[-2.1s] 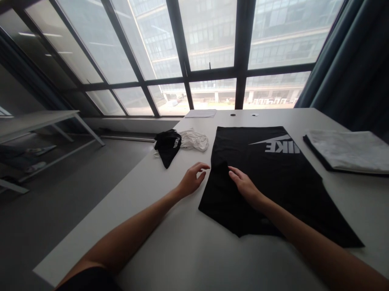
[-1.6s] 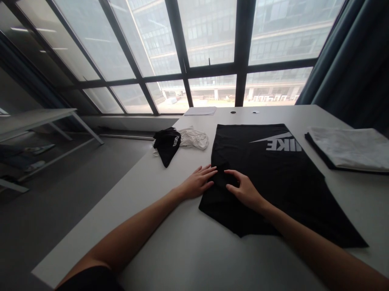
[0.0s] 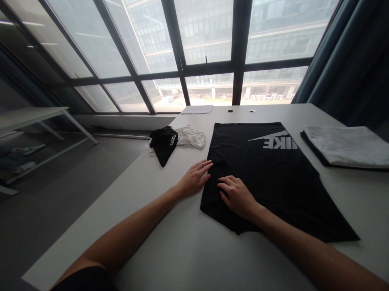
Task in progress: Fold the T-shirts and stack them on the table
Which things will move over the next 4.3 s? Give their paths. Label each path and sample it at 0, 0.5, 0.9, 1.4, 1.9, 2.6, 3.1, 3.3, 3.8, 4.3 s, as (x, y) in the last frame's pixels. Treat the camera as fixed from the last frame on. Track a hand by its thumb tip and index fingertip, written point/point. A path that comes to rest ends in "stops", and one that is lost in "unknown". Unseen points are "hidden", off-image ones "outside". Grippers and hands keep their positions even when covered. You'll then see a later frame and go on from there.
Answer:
left hand: (210, 178)/(215, 165) (207, 172)/(211, 163) (214, 190)/(223, 176) (216, 190)/(223, 175) (216, 186)/(222, 173) (210, 176)/(215, 167) (208, 171)/(212, 164) (211, 175)/(214, 167) (210, 176)/(214, 168) (215, 183)/(220, 170)
right hand: (221, 192)/(216, 188) (222, 190)/(216, 186) (217, 208)/(212, 209) (213, 219)/(204, 214) (211, 217)/(205, 212) stops

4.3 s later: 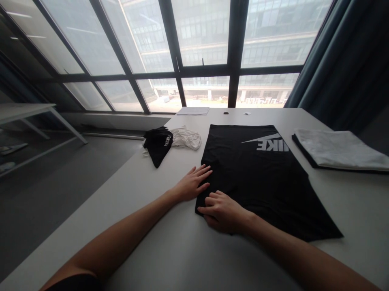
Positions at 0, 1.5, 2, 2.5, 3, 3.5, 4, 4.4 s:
left hand: (209, 185)/(214, 171) (204, 177)/(210, 167) (203, 179)/(210, 168) (207, 192)/(216, 177) (205, 210)/(221, 185) (206, 183)/(213, 172) (205, 180)/(209, 170) unknown
right hand: (205, 217)/(198, 213) (203, 210)/(200, 206) (209, 199)/(205, 199) (215, 197)/(208, 197) (221, 191)/(214, 189) stops

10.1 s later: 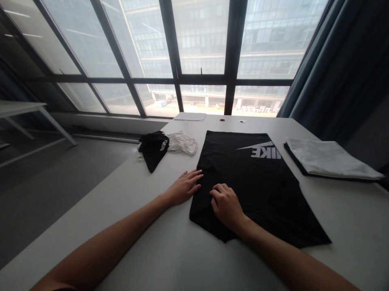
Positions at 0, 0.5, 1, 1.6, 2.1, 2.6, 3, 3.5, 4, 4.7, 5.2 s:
black Nike T-shirt: (246, 179) (246, 179) (246, 179) (246, 178) (249, 179) (252, 178) (251, 180) (251, 181) (251, 183) (252, 186) (250, 169)
right hand: (213, 197)/(210, 197) (213, 197)/(209, 197) (213, 197)/(210, 197) (213, 198)/(209, 197) (210, 196)/(209, 194) (224, 197)/(219, 197) (286, 222)/(275, 210) (307, 244)/(296, 235) (314, 248)/(305, 245) (330, 247)/(318, 239) (291, 164)/(288, 166)

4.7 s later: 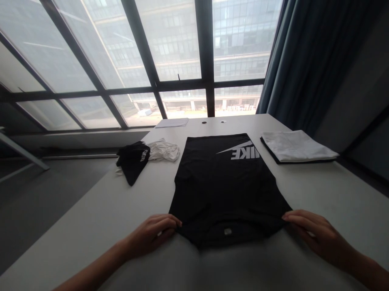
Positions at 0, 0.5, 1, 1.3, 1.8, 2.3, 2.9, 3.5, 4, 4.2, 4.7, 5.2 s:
black Nike T-shirt: (226, 183) (226, 167) (223, 164) (223, 164) (221, 161) stops
left hand: (172, 230)/(178, 230) (181, 164)/(180, 169) (186, 167)/(185, 166) (186, 168)/(186, 164) (189, 160)/(187, 156) (189, 160)/(189, 156) (201, 175)/(199, 165) (198, 174)/(195, 164) (198, 173)/(195, 163) (196, 170)/(193, 161) stops
right hand: (296, 226)/(285, 221) (262, 157)/(260, 159) (257, 159)/(261, 162) (255, 163)/(258, 163) (253, 154)/(254, 153) (254, 153)/(254, 150) (240, 165)/(241, 159) (248, 165)/(254, 159) (241, 166)/(241, 158) (241, 168)/(243, 161) (250, 164)/(253, 157) (250, 164)/(253, 157)

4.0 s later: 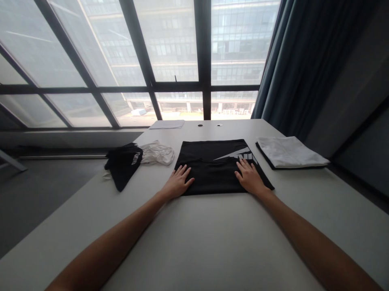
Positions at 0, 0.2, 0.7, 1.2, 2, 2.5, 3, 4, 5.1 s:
left hand: (194, 178)/(191, 168) (191, 175)/(189, 165) (191, 176)/(188, 166) (191, 176)/(188, 166) (206, 186)/(207, 174) (205, 186)/(206, 174) (213, 206)/(221, 189) (193, 178)/(193, 168) unknown
right hand: (237, 171)/(237, 163) (238, 173)/(239, 166) (246, 170)/(249, 162) (246, 170)/(250, 162) (225, 181)/(224, 169) (248, 170)/(250, 164) (226, 183)/(222, 169) (246, 171)/(247, 164) (245, 171)/(247, 164)

